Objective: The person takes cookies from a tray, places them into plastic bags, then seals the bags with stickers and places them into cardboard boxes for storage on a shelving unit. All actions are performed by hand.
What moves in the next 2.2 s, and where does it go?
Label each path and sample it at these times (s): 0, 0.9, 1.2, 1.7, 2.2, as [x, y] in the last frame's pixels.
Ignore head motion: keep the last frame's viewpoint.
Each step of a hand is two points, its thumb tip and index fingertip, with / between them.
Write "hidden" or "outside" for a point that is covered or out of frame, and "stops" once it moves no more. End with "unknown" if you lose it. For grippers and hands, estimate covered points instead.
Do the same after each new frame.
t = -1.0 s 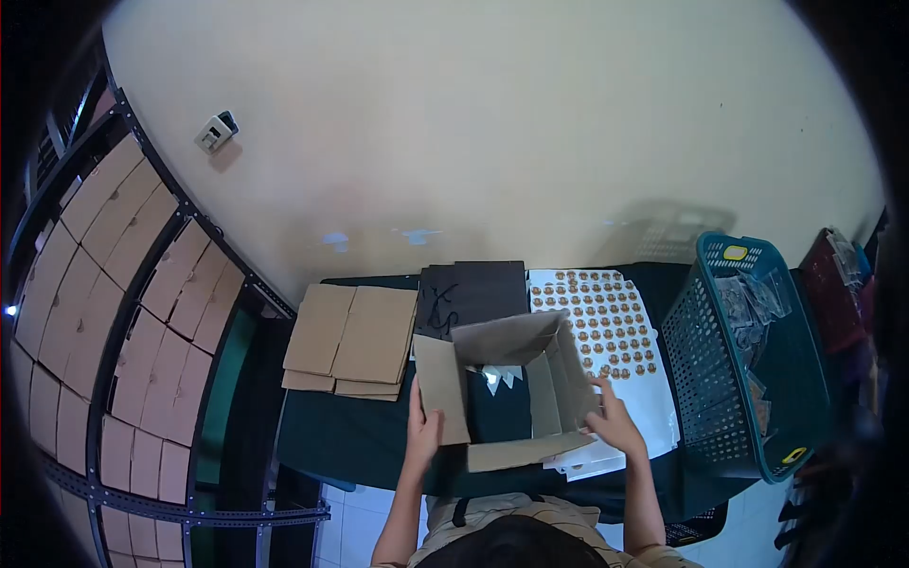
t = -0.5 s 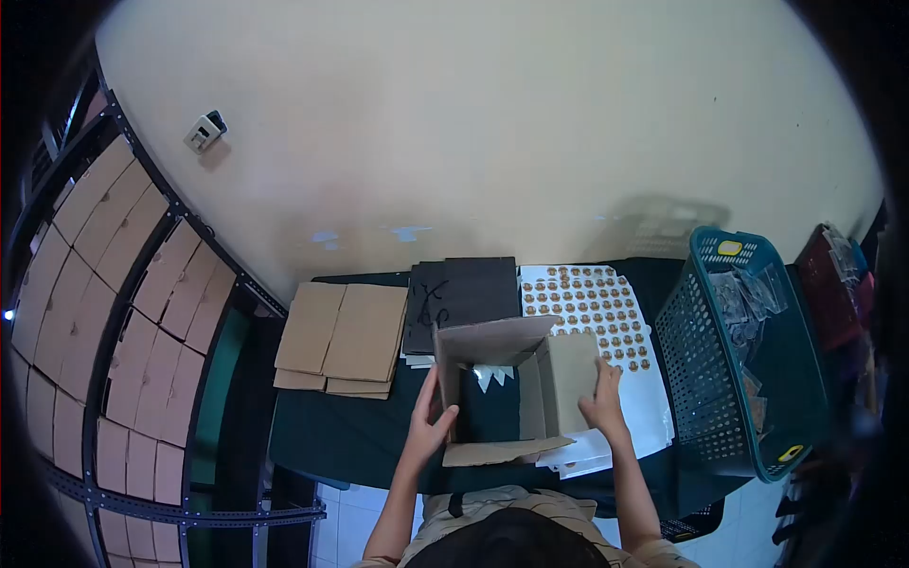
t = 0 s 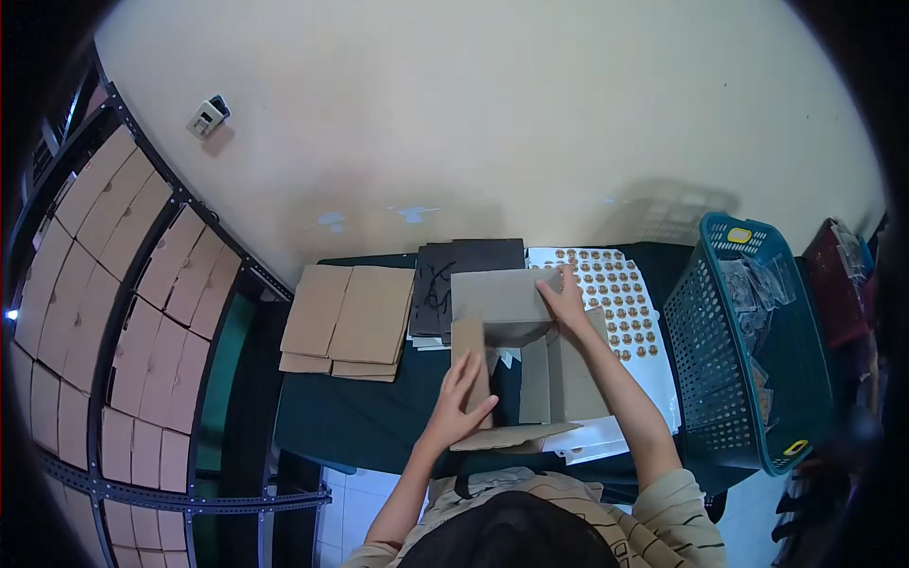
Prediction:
left hand: [493, 400]/[480, 357] [481, 384]/[481, 359] [486, 395]/[482, 358] [473, 377]/[475, 355] [464, 387]/[466, 376]
right hand: [540, 282]/[559, 268] [536, 383]/[535, 367] [593, 365]/[598, 348] [541, 397]/[533, 376] [542, 408]/[539, 377]

